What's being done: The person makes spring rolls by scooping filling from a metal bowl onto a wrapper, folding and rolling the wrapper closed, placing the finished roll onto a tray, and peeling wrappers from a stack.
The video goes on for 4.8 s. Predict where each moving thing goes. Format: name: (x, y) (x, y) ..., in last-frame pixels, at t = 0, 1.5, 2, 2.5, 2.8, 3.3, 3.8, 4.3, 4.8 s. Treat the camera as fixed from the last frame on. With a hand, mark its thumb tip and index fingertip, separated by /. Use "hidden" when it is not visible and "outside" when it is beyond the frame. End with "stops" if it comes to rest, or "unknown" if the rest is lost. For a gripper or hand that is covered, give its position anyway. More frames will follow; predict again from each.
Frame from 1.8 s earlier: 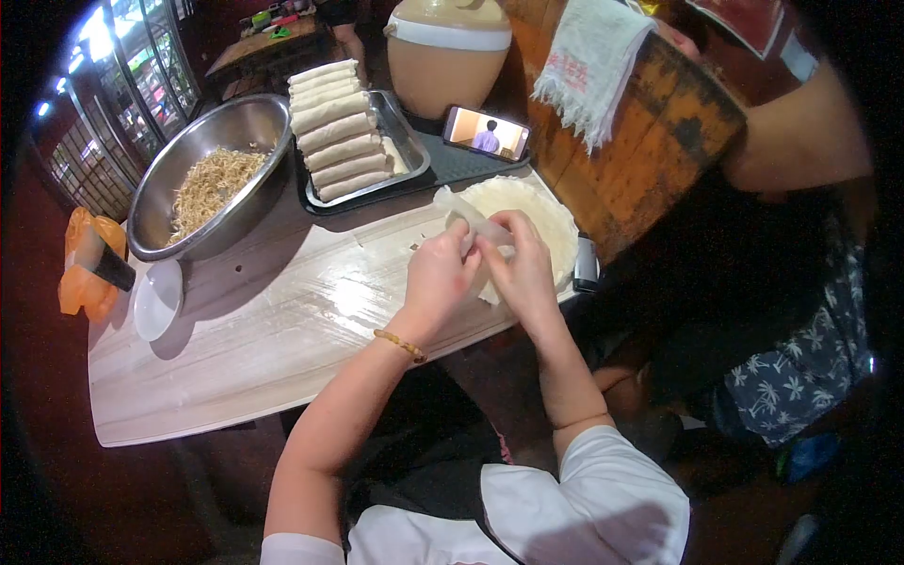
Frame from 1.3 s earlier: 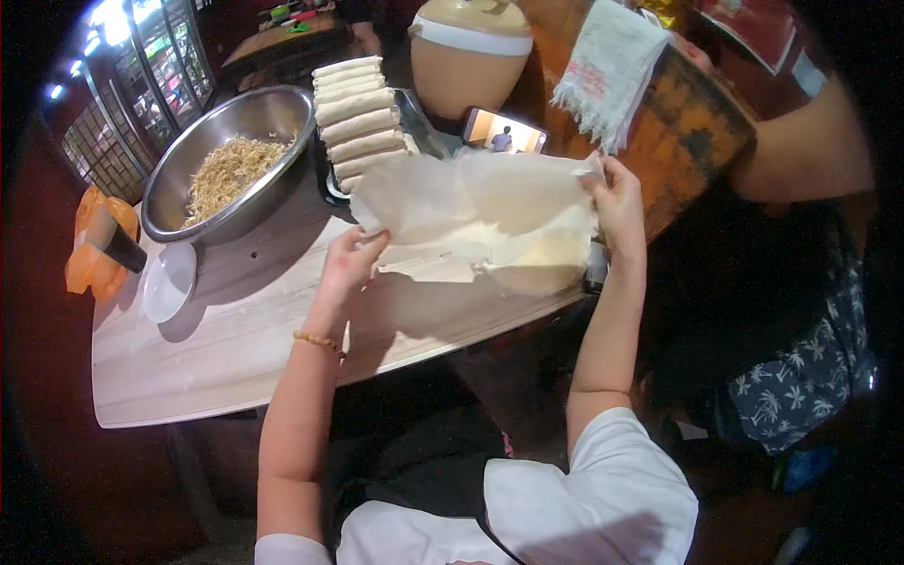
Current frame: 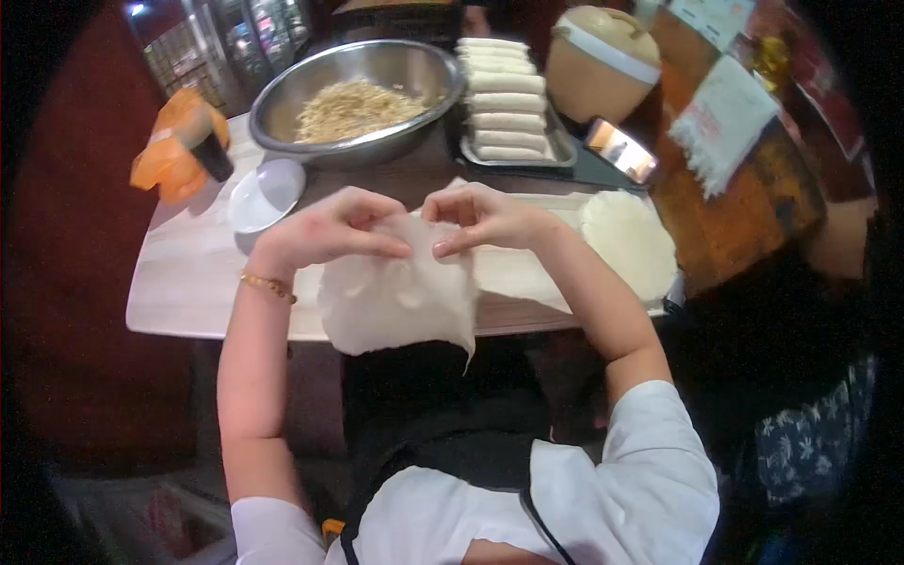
thin round spring roll wrapper: (400, 290) (426, 217) (401, 248) (420, 263) (420, 263) (420, 263) (420, 263) hidden hidden
thin round spring roll wrapper: (504, 266) (504, 266) (504, 266) (508, 253) (508, 243) (403, 222) (364, 208) (402, 276) (402, 279)
left hand: (398, 248)/(402, 246) (391, 170)/(392, 171) (347, 279)/(355, 258) (405, 251)/(410, 233) (468, 215)/(455, 175) (392, 211)/(397, 170) (311, 245)/(314, 232) (377, 326)/(383, 307) (361, 188)/(361, 188)
right hand: (437, 256)/(422, 238) (481, 181)/(475, 174) (460, 234)/(448, 220) (517, 206)/(524, 191) (515, 181)/(519, 168) (446, 186)/(434, 173) (430, 203)/(418, 195) (474, 279)/(446, 268) (356, 160)/(343, 135)

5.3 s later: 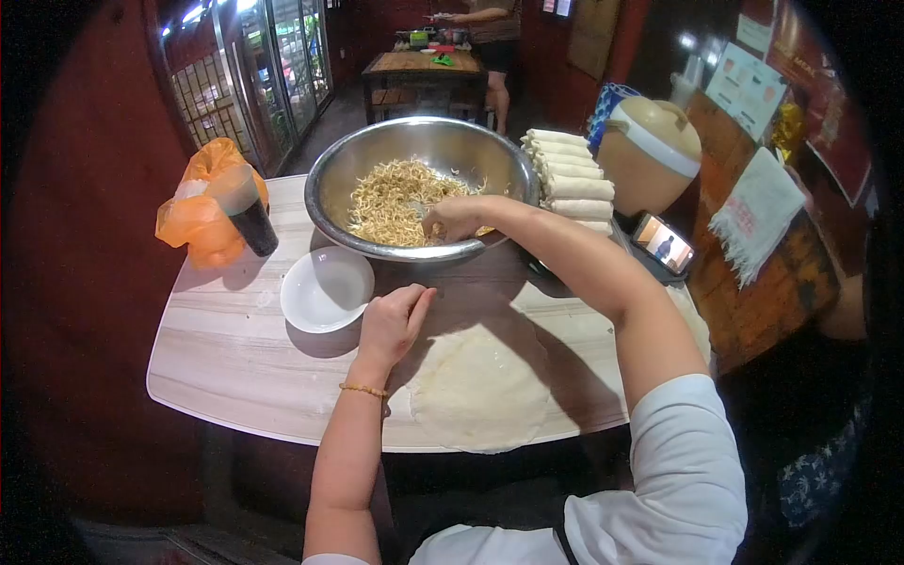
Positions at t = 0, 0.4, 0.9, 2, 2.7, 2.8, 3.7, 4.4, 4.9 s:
left hand: (432, 290)/(424, 297) (428, 290)/(416, 301) (427, 292)/(416, 301) (433, 296)/(417, 308) (428, 296)/(410, 310) (426, 297)/(408, 310) (432, 301)/(417, 311) (418, 299)/(411, 298) (422, 299)/(411, 305)
right hand: (442, 251)/(428, 235) (442, 224)/(430, 208) (441, 248)/(421, 233) (431, 239)/(422, 226) (434, 252)/(414, 236) (434, 249)/(412, 231) (425, 250)/(419, 240) (422, 239)/(421, 234) (435, 251)/(418, 232)

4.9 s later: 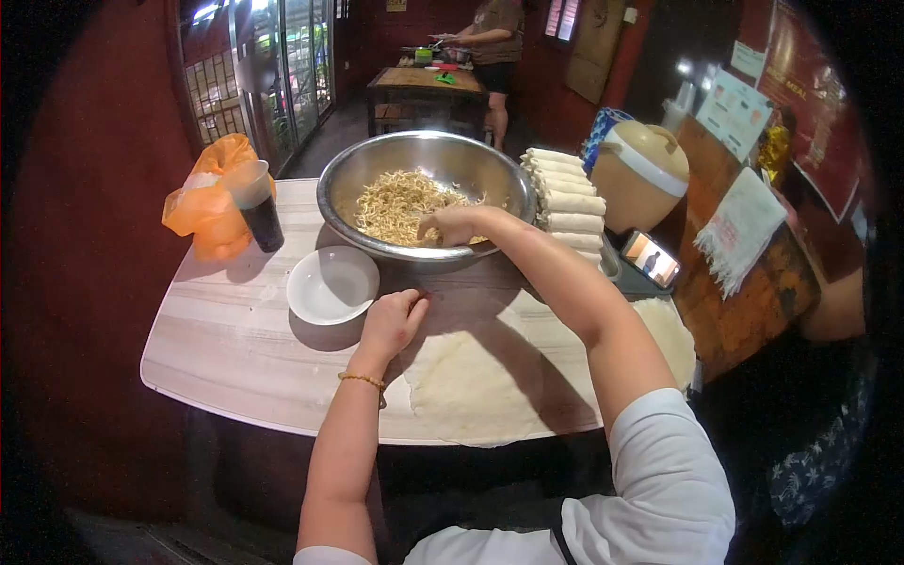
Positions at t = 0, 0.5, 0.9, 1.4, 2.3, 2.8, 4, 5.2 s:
handful of bean sprout filling: (432, 234) (435, 225) (442, 183) (467, 196) (479, 365) (485, 356) (483, 364) (481, 363)
left hand: (425, 298)/(414, 303) (425, 298)/(411, 305) (424, 297)/(412, 303) (425, 294)/(419, 290) (473, 375)/(464, 325) (485, 375)/(481, 332) (472, 376)/(473, 347) (447, 354)/(443, 326)
right hand: (437, 256)/(422, 238) (441, 241)/(428, 225) (452, 201)/(436, 189) (480, 214)/(455, 196) (495, 368)/(475, 349) (497, 372)/(485, 337) (504, 363)/(497, 346) (424, 238)/(418, 232)

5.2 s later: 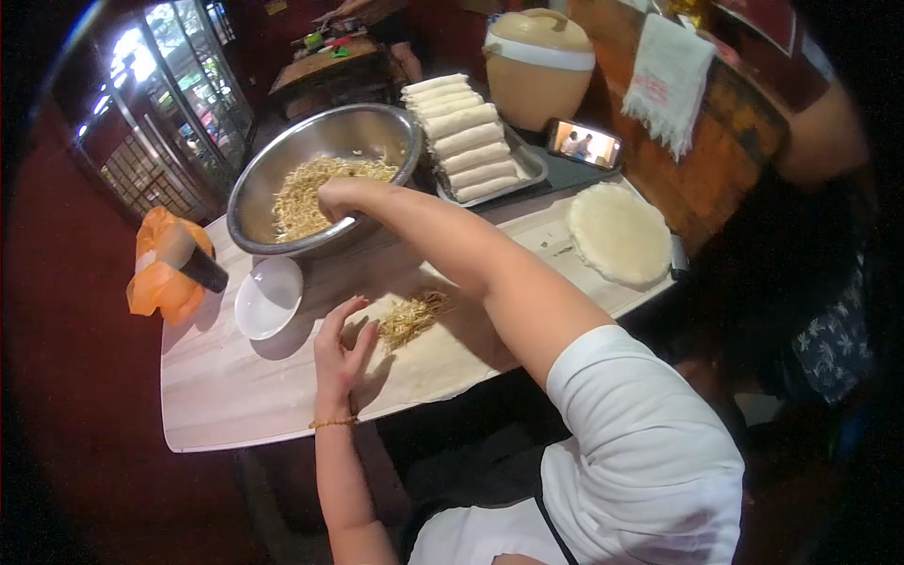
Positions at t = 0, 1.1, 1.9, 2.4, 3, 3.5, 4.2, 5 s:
thin round spring roll wrapper: (424, 336) (424, 336) (424, 336) (425, 333) (422, 331) (426, 327) (426, 325) (409, 307)
left hand: (372, 322)/(359, 297) (392, 322)/(390, 310) (411, 328)/(395, 295) (344, 317)/(333, 321) (349, 326)/(352, 333) (397, 336)/(386, 317) (402, 355)/(395, 336) (403, 343)/(395, 320)
right hand: (337, 218)/(331, 215) (419, 299)/(411, 296) (440, 302)/(423, 276) (436, 258)/(451, 250) (438, 252)/(445, 264) (443, 302)/(430, 291) (459, 318)/(453, 305) (433, 314)/(424, 302)

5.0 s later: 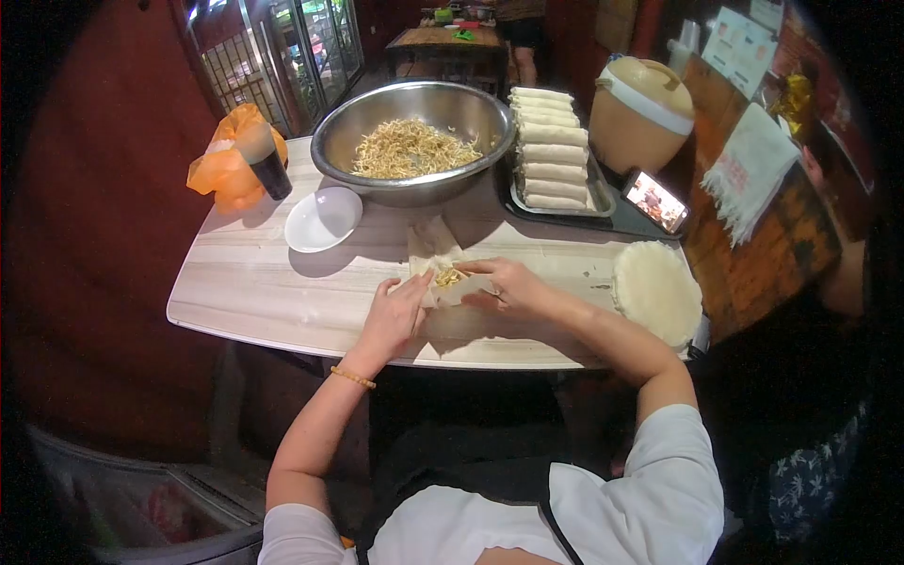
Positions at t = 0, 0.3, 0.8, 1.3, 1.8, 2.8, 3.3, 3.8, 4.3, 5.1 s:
thin round spring roll wrapper: (446, 278) (441, 276) (442, 284) (441, 274) (440, 272) (439, 262) (439, 263) (436, 257) (438, 250) (428, 233)
left hand: (428, 305)/(430, 283) (426, 270)/(421, 250) (431, 273)/(425, 249) (442, 296)/(441, 267) (430, 253)/(427, 257) (444, 284)/(438, 256) (429, 268)/(428, 254) (426, 258)/(420, 247) (417, 246)/(411, 247) (400, 257)/(374, 220)
right hand: (466, 288)/(463, 276) (447, 265)/(452, 255) (445, 278)/(445, 254) (458, 293)/(455, 281) (436, 253)/(445, 248) (450, 277)/(448, 256) (454, 261)/(447, 249) (450, 255)/(443, 241) (447, 239)/(445, 231) (429, 243)/(427, 226)

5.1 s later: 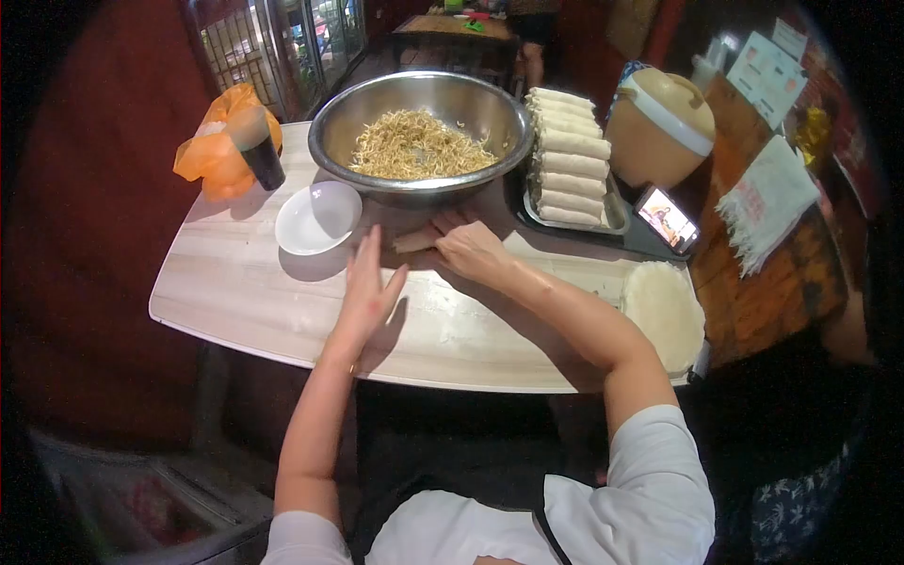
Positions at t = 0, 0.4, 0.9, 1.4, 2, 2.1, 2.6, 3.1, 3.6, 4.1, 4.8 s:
thin round spring roll wrapper: (431, 237) (424, 240) (297, 204) (311, 213) (337, 231) (403, 235) (483, 337) (491, 346) (493, 332) stops
left hand: (403, 267)/(376, 224) (362, 311)/(343, 273) (360, 320)/(346, 309) (363, 316)/(349, 291) (359, 316)/(353, 296) (360, 318)/(362, 296) (480, 343)/(486, 317) (485, 337)/(488, 310) (482, 322)/(482, 294) (488, 344)/(487, 305) (483, 324)/(482, 299)
right hand: (433, 250)/(432, 232) (419, 247)/(432, 227) (284, 213)/(308, 202) (299, 217)/(321, 210) (343, 240)/(355, 223) (409, 245)/(421, 227) (492, 355)/(498, 331) (497, 358)/(507, 316) (493, 352)/(511, 305) (492, 361)/(511, 312) (487, 357)/(508, 307)

